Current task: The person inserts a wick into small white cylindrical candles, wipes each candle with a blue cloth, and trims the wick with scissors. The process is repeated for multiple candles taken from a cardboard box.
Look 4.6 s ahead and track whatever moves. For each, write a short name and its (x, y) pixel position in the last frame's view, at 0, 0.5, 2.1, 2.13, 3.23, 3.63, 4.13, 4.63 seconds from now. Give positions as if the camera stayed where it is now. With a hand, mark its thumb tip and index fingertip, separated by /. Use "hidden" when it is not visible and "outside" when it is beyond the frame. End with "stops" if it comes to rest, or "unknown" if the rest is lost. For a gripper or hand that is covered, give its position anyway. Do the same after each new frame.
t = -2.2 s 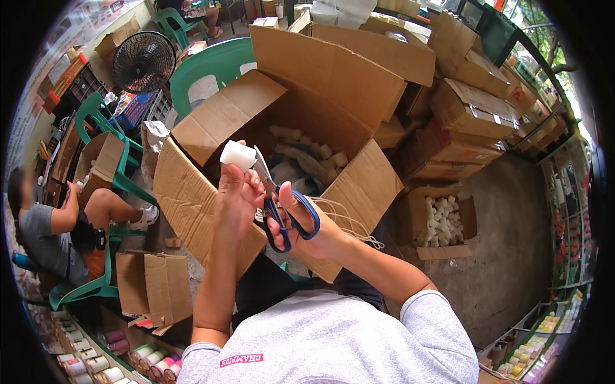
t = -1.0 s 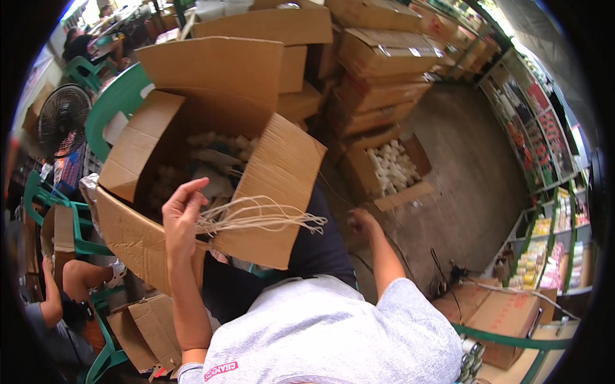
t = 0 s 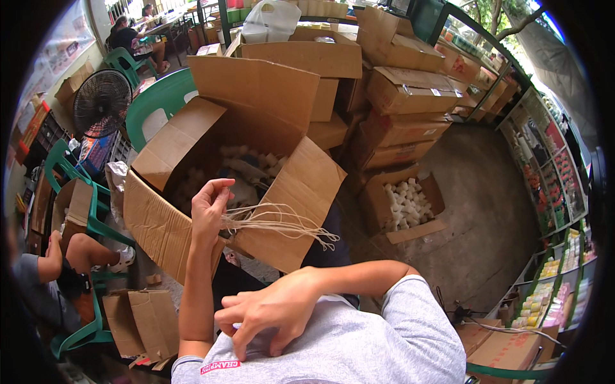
bundle of white wick string: (277, 223) (275, 223) (265, 220) (266, 221) (253, 218) (230, 211) (246, 217) (256, 221)
left hand: (228, 188)/(233, 181) (228, 190)/(233, 183) (216, 190)/(217, 187) (215, 190)/(216, 188) (187, 166)/(191, 173) (186, 166)/(194, 170) (202, 170)/(195, 162) (216, 171)/(213, 156)
right hand: (278, 356)/(263, 357) (272, 331)/(273, 329) (252, 329)/(243, 330) (250, 330)/(243, 331) (236, 144)/(232, 144) (227, 162)/(225, 156) (213, 160)/(216, 158) (238, 167)/(247, 164)

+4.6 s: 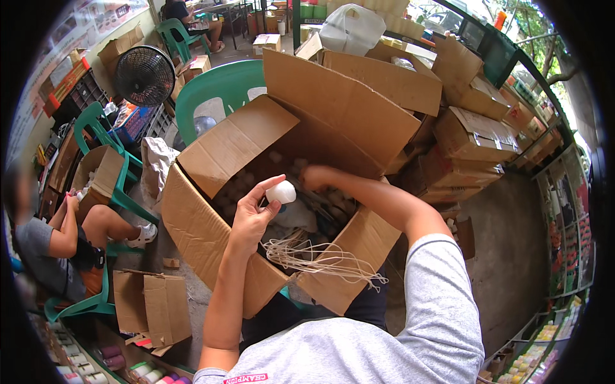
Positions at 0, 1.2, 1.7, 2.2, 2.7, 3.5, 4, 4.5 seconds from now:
small white candle: (282, 193) (313, 206) (276, 186) (299, 191) (306, 199) (318, 195) (278, 184) (299, 205)
blue patterned cloth: (302, 209) (316, 202) (301, 193) (307, 193) (309, 199) (319, 203) (318, 184) (310, 208)
left hand: (284, 197)/(282, 179) (297, 200)/(308, 204) (265, 187)/(282, 192) (302, 203)/(290, 197) (319, 213)/(304, 182) (324, 210)/(312, 184) (264, 184)/(275, 175) (314, 207)/(298, 204)
right hand: (295, 183)/(304, 181) (317, 180)/(314, 180) (310, 183)/(304, 173) (309, 189)/(302, 177) (313, 185)/(305, 184) (326, 180)/(322, 185) (340, 151)/(327, 152) (308, 191)/(301, 194)

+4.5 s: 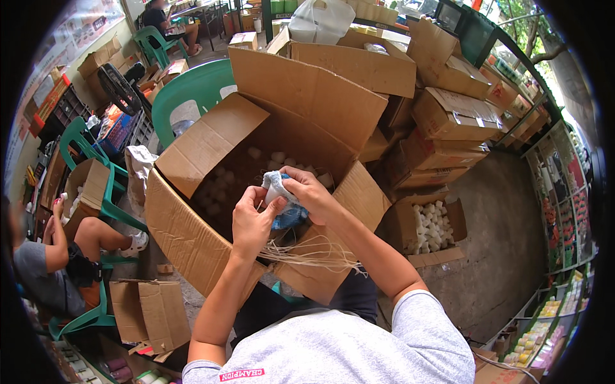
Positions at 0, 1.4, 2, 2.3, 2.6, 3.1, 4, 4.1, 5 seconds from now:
small white candle: (272, 196) (252, 187) (269, 193) (265, 197) (263, 200) (265, 192) (287, 200) (287, 199) (279, 195)
blue patterned cloth: (284, 198) (269, 200) (285, 198) (287, 203) (284, 209) (281, 207) (294, 211) (296, 209) (301, 199)
left hand: (286, 196)/(272, 195) (247, 182)/(264, 200) (248, 184)/(269, 194) (248, 184)/(271, 195) (250, 185)/(268, 199) (246, 180)/(269, 193) (286, 204)/(278, 195) (287, 205)/(277, 194) (278, 199)/(276, 179)
right hand: (280, 181)/(273, 185) (265, 184)/(257, 182) (286, 185)/(274, 174) (287, 193)/(273, 177) (285, 201)/(272, 180) (277, 193)/(273, 180) (290, 178)/(287, 178) (288, 177)/(283, 177) (287, 169)/(289, 168)

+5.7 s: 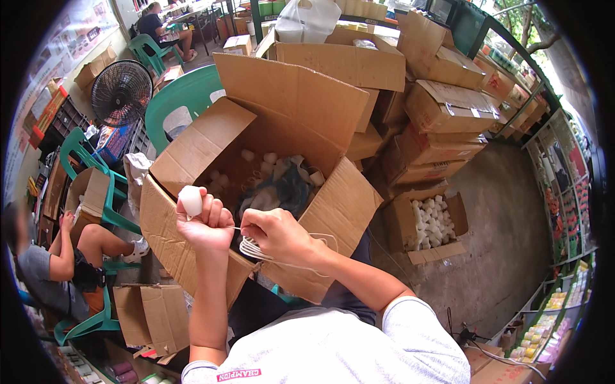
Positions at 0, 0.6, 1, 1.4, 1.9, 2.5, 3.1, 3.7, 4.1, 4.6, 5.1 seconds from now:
small white candle: (191, 201) (224, 191) (222, 200) (224, 202) (225, 204) (233, 205) (234, 201) (189, 175) hidden hidden hidden
bundle of white wick string: (281, 250) (280, 247) (269, 246) (270, 246) (268, 247) (268, 250) (268, 248) (288, 244) (283, 238) (289, 237) (283, 243)
left hand: (178, 195)/(201, 190) (214, 196)/(221, 176) (209, 207)/(213, 183) (211, 207)/(215, 183) (216, 209)/(215, 183) (225, 211)/(223, 183) (230, 214)/(220, 180) (188, 169)/(190, 153) (234, 189)/(233, 185) (239, 162)/(238, 160) (255, 156)/(252, 153)
right hand: (248, 229)/(248, 226) (263, 210)/(258, 204) (260, 204)/(264, 202) (262, 204)/(265, 203) (258, 209)/(259, 205) (256, 210)/(258, 203) (261, 209)/(260, 203) (298, 176)/(301, 179) (288, 156)/(287, 149) (286, 168)/(293, 170) (288, 161)/(292, 163)

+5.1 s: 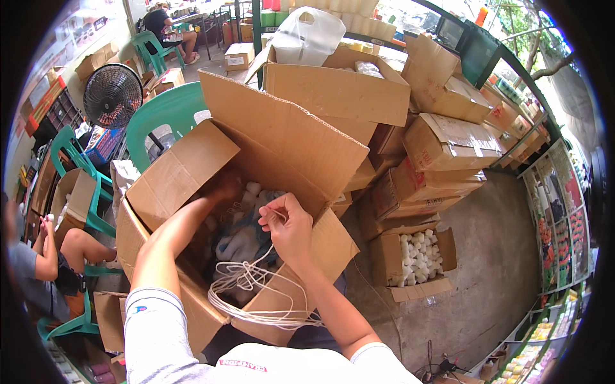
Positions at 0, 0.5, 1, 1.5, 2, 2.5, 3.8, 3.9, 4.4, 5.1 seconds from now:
small white candle: hidden hidden (236, 194) (249, 204) (252, 211) (244, 213) hidden hidden (225, 206) (222, 232)
blue patterned cloth: (245, 230) (254, 222) (275, 212) (267, 222) (270, 216) (265, 222) (256, 242) (256, 242) (258, 233) (248, 239)
left hand: (246, 182)/(243, 178) (258, 196)/(255, 190) (233, 191)/(242, 174) (251, 204)/(257, 193) (241, 210)/(245, 197) (227, 204)/(242, 200) (255, 241)/(254, 202) (255, 241)/(255, 201) (238, 223)/(228, 191) (242, 250)/(226, 221)
right hand: (271, 207)/(275, 210) (275, 203)/(275, 202) (262, 212)/(262, 198) (267, 212)/(268, 201) (274, 207)/(271, 207) (254, 226)/(257, 213) (276, 205)/(249, 217) (275, 205)/(249, 217) (266, 207)/(258, 203) (234, 239)/(244, 222)

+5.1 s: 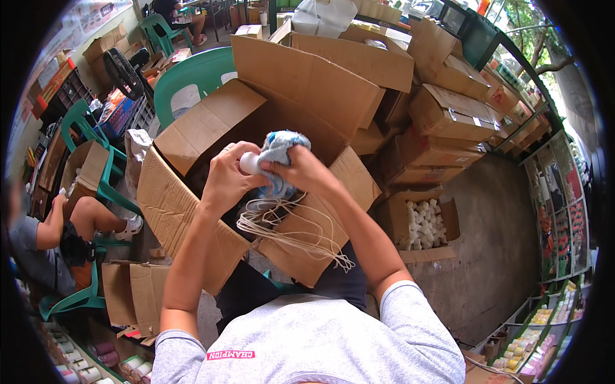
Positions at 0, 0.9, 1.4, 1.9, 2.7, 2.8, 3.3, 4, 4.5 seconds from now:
small white candle: (251, 163) hidden hidden (268, 218) (252, 201) (252, 203) stops
blue patterned cloth: (280, 161) (291, 180) (290, 183) (274, 179) stops
bundle of white wick string: (288, 228) (304, 235) (305, 233) (307, 237) (290, 235) (290, 236) (290, 236) stops
left hand: (269, 179)/(255, 153) (291, 190)/(288, 197) (290, 194)/(286, 196) (296, 213)/(290, 217) (263, 220)/(246, 190) (263, 221)/(248, 193) (264, 224)/(252, 197) (257, 224)/(247, 199) (258, 220)/(251, 199)
right hand: (263, 168)/(269, 157) (352, 90)/(344, 105) (312, 135)/(306, 134) (329, 138)/(312, 139) (281, 194)/(281, 190) (283, 193)/(281, 191) (283, 200)/(279, 195) (274, 207)/(271, 202) (272, 207)/(274, 203)

